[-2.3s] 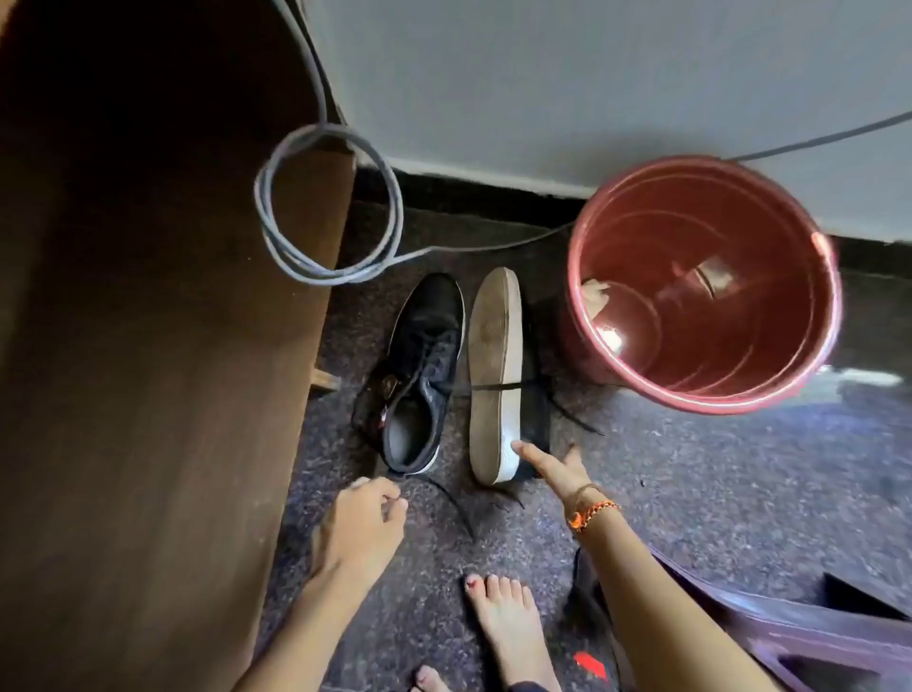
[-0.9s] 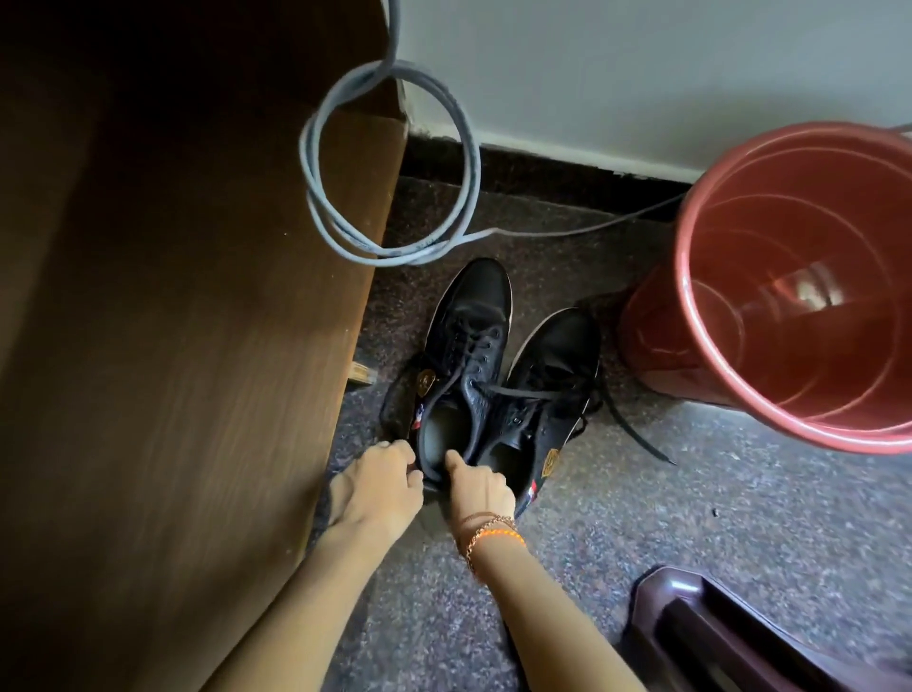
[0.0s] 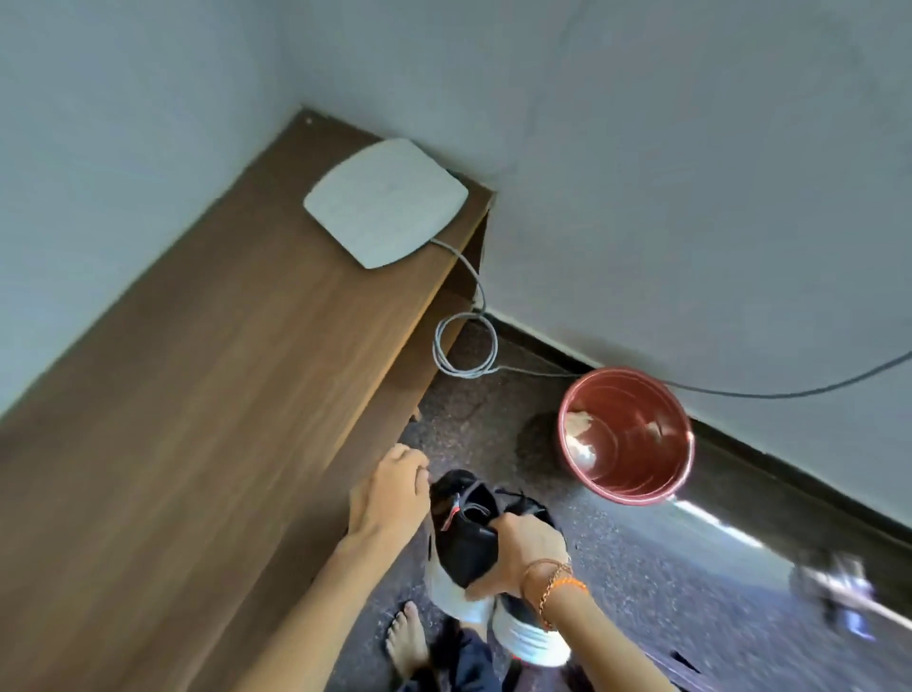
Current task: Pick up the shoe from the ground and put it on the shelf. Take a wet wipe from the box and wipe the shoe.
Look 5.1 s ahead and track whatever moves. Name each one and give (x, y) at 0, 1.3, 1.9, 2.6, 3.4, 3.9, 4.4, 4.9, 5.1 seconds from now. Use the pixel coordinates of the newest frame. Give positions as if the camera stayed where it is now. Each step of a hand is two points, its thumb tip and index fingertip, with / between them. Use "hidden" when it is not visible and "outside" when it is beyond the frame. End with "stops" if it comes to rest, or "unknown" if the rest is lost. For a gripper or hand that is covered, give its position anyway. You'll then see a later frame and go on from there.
black sneaker with white sole: (462, 542) outside outside (11, 586) (18, 607) stops
black sneaker with white sole: (530, 578) (117, 477) (122, 473) (126, 472) (145, 487) stops
left hand: (419, 461)/(425, 459) outside outside outside outside outside outside outside outside
right hand: (469, 591)/(496, 544) (121, 617)/(121, 596) (116, 639)/(124, 599) (103, 641)/(128, 597) (161, 673)/(94, 625) outside outside outside outside

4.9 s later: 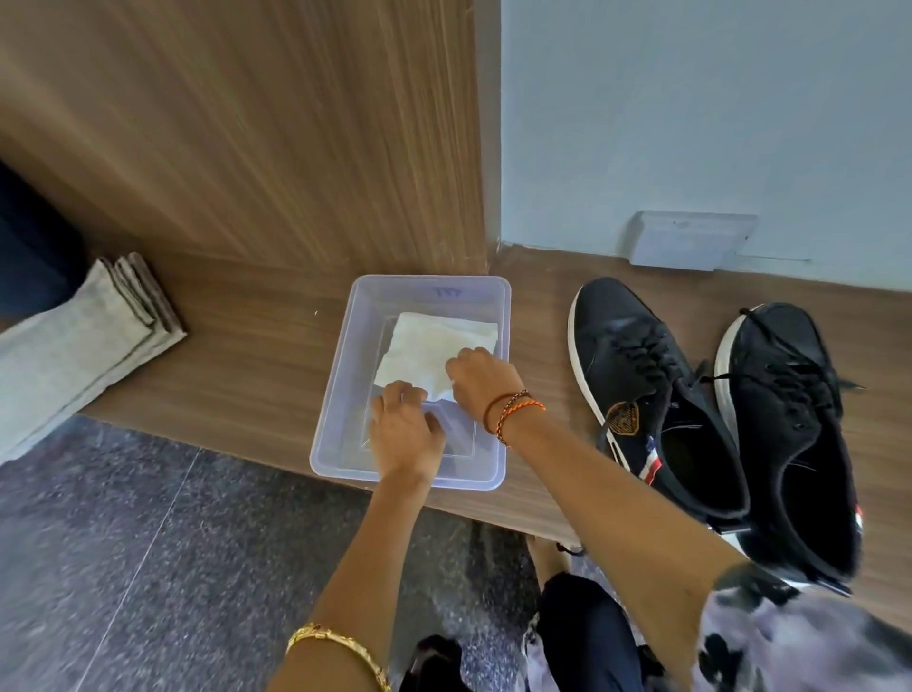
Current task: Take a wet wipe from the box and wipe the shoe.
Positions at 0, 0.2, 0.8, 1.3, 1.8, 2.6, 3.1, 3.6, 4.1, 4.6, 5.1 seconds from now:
black sneaker with white sole: (657, 401) (657, 401) (657, 401) (657, 401) (657, 401) (667, 411) (654, 400) (642, 407) (661, 428) stops
white wet wipe: (433, 352) (434, 355) (427, 360) (431, 382) (450, 345) outside (854, 458) (752, 434) (783, 458) (773, 461) (787, 475)
left hand: (430, 401)/(418, 382) (416, 393)/(408, 374) (403, 381)/(391, 368) (403, 389)/(387, 375) (415, 363)/(407, 350) (787, 518)/(767, 485) (697, 492)/(690, 490) (651, 480)/(646, 488) (756, 420)/(756, 412) (804, 470)/(777, 404) (808, 519)/(851, 471)
right hand: (470, 373)/(459, 370) (458, 365)/(450, 369) (443, 361)/(438, 342) (426, 369)/(440, 369) (472, 310)/(467, 318) outside (896, 439)/(864, 429) (816, 468)/(776, 396) (840, 482)/(844, 404) (830, 474)/(828, 449) (830, 451)/(818, 434)

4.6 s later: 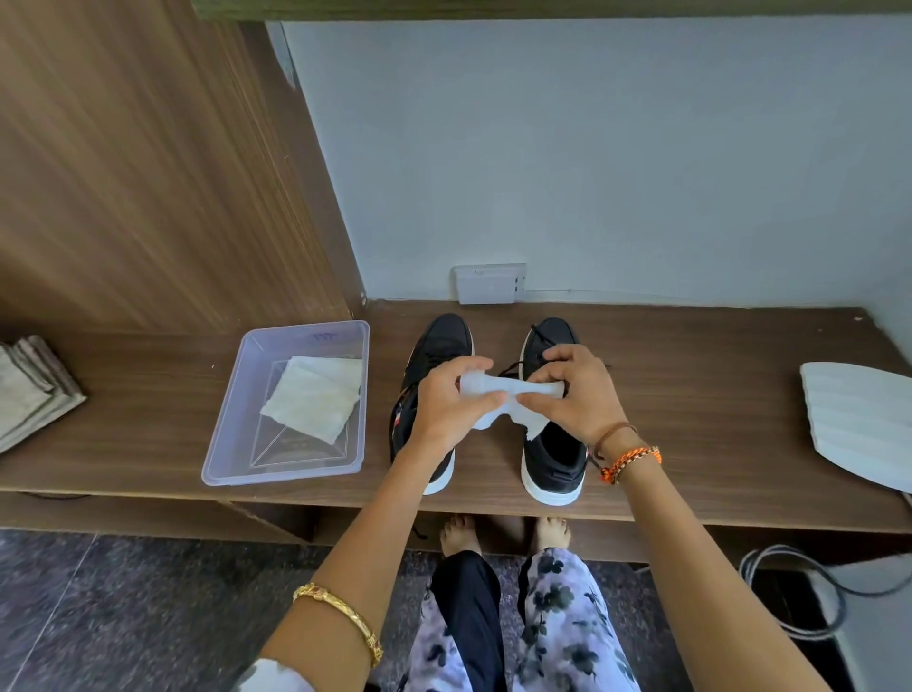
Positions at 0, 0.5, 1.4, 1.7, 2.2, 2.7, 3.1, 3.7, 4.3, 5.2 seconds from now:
black sneaker with white sole: (425, 382) (425, 382) (425, 382) (435, 384) (446, 368) (447, 371) (452, 374) (445, 381) stops
white wet wipe: (509, 398) (509, 401) (501, 385) (509, 416) (471, 381) (466, 398) (472, 380) (452, 382) (446, 424) (466, 432)
left hand: (506, 391)/(494, 359) (500, 413)/(506, 377) (486, 348)/(501, 360) (466, 433)/(441, 450) (451, 392)/(441, 403) (449, 403)/(460, 422) (459, 397)/(474, 416) (432, 381)/(442, 400) (429, 374)/(433, 387) (459, 401)/(438, 420)
right hand: (522, 392)/(525, 381) (519, 379)/(520, 374) (490, 391)/(499, 365) (514, 417)/(520, 410) (491, 391)/(473, 369) (482, 409)/(467, 391) (486, 389)/(472, 375) (470, 395)/(455, 371) (452, 429)/(442, 420) (460, 430)/(464, 430)

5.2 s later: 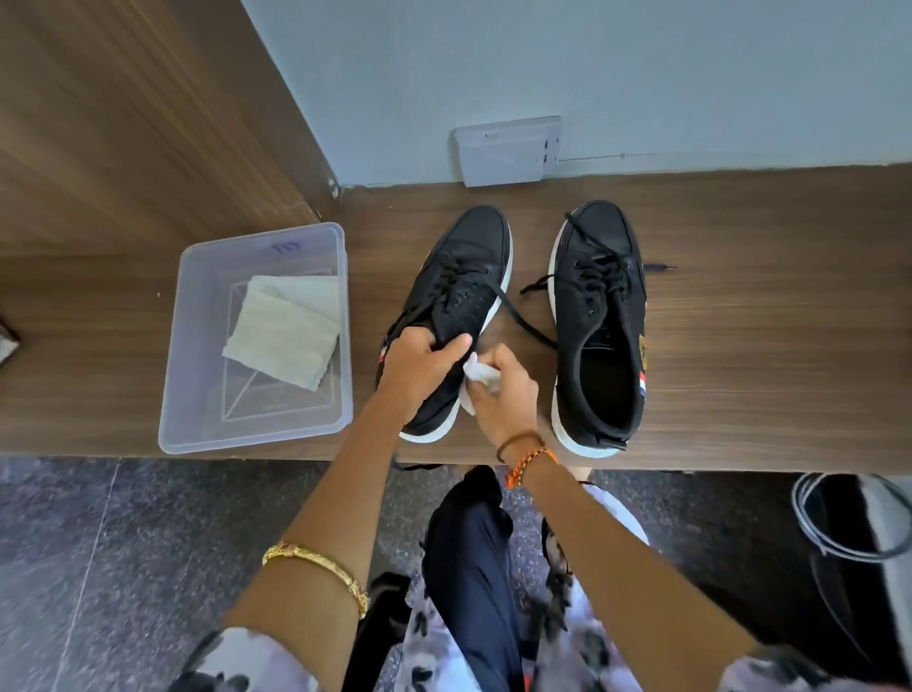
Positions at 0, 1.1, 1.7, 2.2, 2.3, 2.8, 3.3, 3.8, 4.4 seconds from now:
black sneaker with white sole: (450, 317) (437, 319) (439, 317) (438, 318) (437, 317) (454, 319) (444, 315) (448, 316) (441, 336)
white wet wipe: (480, 375) (462, 346) (474, 291) (452, 271) (447, 267) (468, 283) (491, 250) (479, 240) (467, 272)
left hand: (469, 337)/(441, 367) (429, 329)/(431, 340) (442, 336)/(443, 326) (446, 338)/(448, 322) (445, 338)/(447, 324) (472, 341)/(478, 325) (448, 334)/(445, 310) (461, 339)/(461, 317) (458, 369)/(443, 387)
right hand: (473, 372)/(477, 374) (472, 355)/(457, 338) (487, 298)/(472, 285) (470, 279)/(451, 266) (464, 272)/(444, 263) (500, 296)/(476, 284) (514, 256)/(495, 232) (505, 237)/(481, 225) (488, 266)/(475, 265)

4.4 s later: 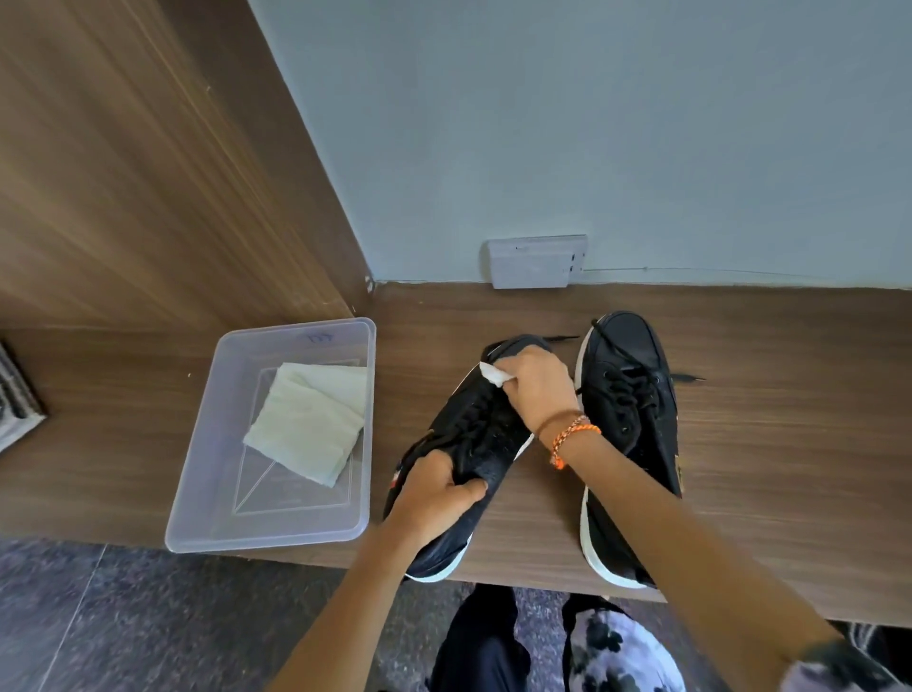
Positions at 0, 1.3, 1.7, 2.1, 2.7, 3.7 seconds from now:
black sneaker with white sole: (467, 442) (472, 442) (470, 438) (473, 462) (468, 449) (477, 448)
white wet wipe: (494, 374) (451, 371) (457, 404) (482, 431) (536, 373) (547, 339)
left hand: (484, 479)/(466, 494) (489, 475)/(473, 485) (490, 475)/(471, 487) (443, 459)/(492, 448) (511, 472)/(522, 466) (508, 491)/(495, 490)
right hand: (515, 371)/(502, 367) (450, 362)/(465, 362) (481, 390)/(446, 392) (513, 426)/(473, 416) (533, 375)/(533, 372) (570, 346)/(548, 339)

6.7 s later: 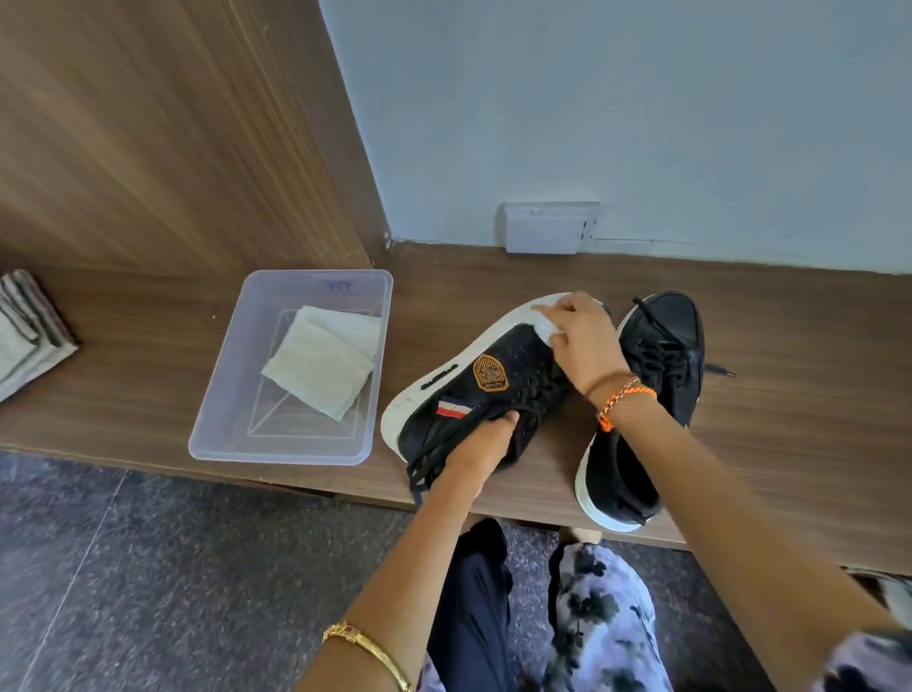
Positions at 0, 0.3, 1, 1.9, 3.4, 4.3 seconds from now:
black sneaker with white sole: hidden (488, 392) (500, 384) (519, 355) (533, 355) (506, 286)
white wet wipe: (544, 325) (501, 361) (517, 425) (526, 441) (595, 411) (531, 327)
right hand: (564, 325)/(536, 301) (513, 348)/(497, 352) (528, 435)/(512, 399) (561, 462)/(533, 406) (599, 440)/(617, 368) (543, 333)/(545, 260)

